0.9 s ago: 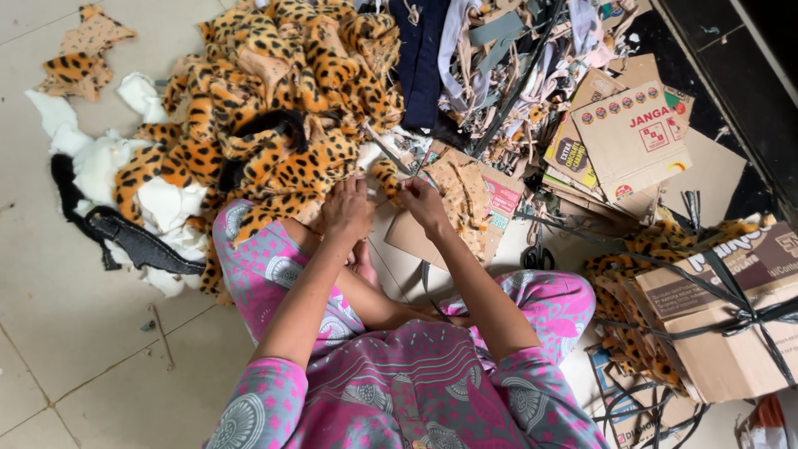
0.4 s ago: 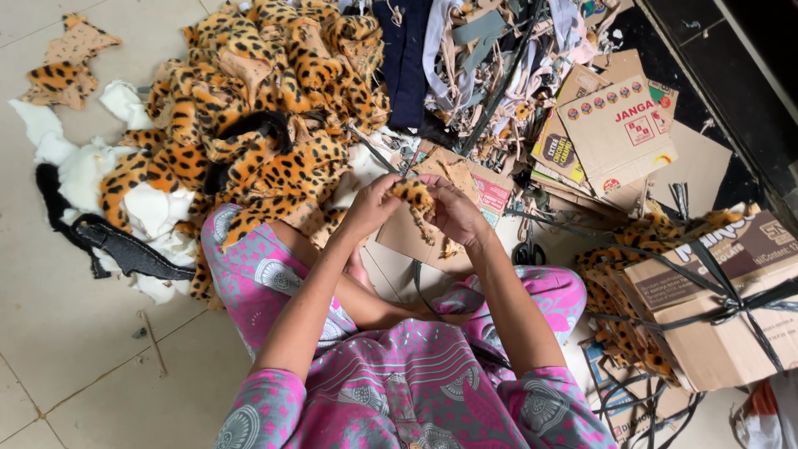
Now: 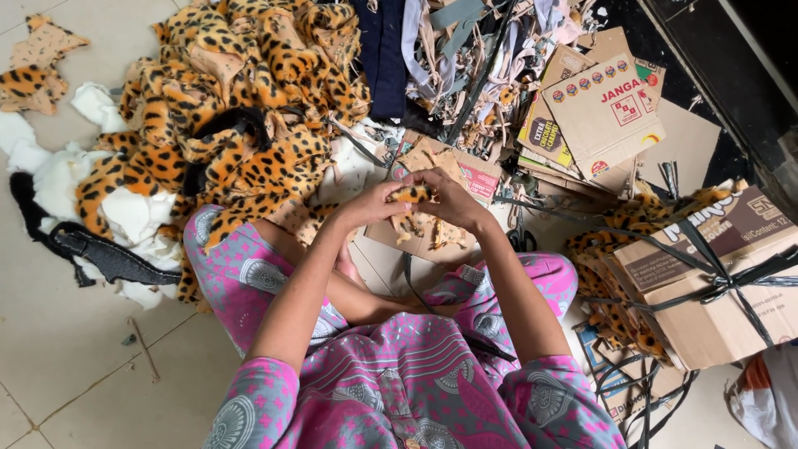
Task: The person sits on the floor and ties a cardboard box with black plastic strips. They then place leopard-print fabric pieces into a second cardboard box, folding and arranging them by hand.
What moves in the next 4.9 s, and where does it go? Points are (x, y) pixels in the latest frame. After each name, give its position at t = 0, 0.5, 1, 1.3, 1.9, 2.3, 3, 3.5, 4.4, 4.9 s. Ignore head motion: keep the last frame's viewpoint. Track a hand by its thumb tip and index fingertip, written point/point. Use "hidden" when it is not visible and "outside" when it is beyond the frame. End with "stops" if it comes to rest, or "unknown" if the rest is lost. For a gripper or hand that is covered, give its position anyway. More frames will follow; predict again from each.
small leopard-print fabric piece: hidden (327, 215) (327, 215) (327, 215) (328, 217) (358, 208) (427, 187) (482, 182) (483, 176) (469, 191)
left hand: (407, 203)/(408, 191) (400, 200)/(392, 199) (383, 207)/(376, 223) (379, 209)/(381, 233) (376, 215)/(369, 239) (346, 180)/(338, 177) (407, 150)/(408, 163) (465, 165)/(471, 150) (466, 149)/(468, 139) (444, 160)/(439, 173)
right hand: (411, 209)/(406, 181) (409, 184)/(414, 185) (394, 180)/(408, 178) (392, 181)/(409, 174) (374, 202)/(368, 177) (339, 197)/(341, 188) (425, 184)/(428, 197) (487, 199)/(493, 192) (477, 197)/(478, 185) (468, 199)/(466, 188)

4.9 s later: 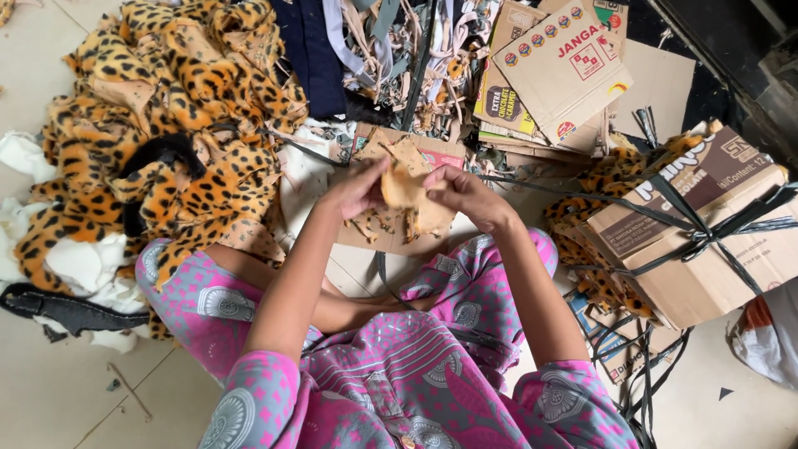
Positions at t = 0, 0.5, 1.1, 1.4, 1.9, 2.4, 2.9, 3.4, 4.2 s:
small leopard-print fabric piece: (410, 195) (398, 231) (399, 233) (396, 228) (383, 229) (389, 238) stops
small leopard-print fabric piece: hidden hidden hidden hidden hidden (223, 154) (244, 161) (275, 163) (355, 190)
left hand: (393, 156)/(394, 169) (376, 228)/(366, 204) (377, 227)/(367, 214) (384, 225)/(369, 187) (385, 234)/(383, 192) (239, 180)/(244, 170) (260, 191)/(257, 184) (247, 143)/(247, 135) (342, 171)/(342, 175)
right hand: (426, 194)/(423, 182) (424, 234)/(419, 205) (430, 238)/(429, 213) (439, 226)/(429, 216) (414, 235)/(411, 224) (276, 186)/(274, 172) (273, 179)/(273, 171) (286, 170)/(283, 164) (339, 171)/(336, 131)

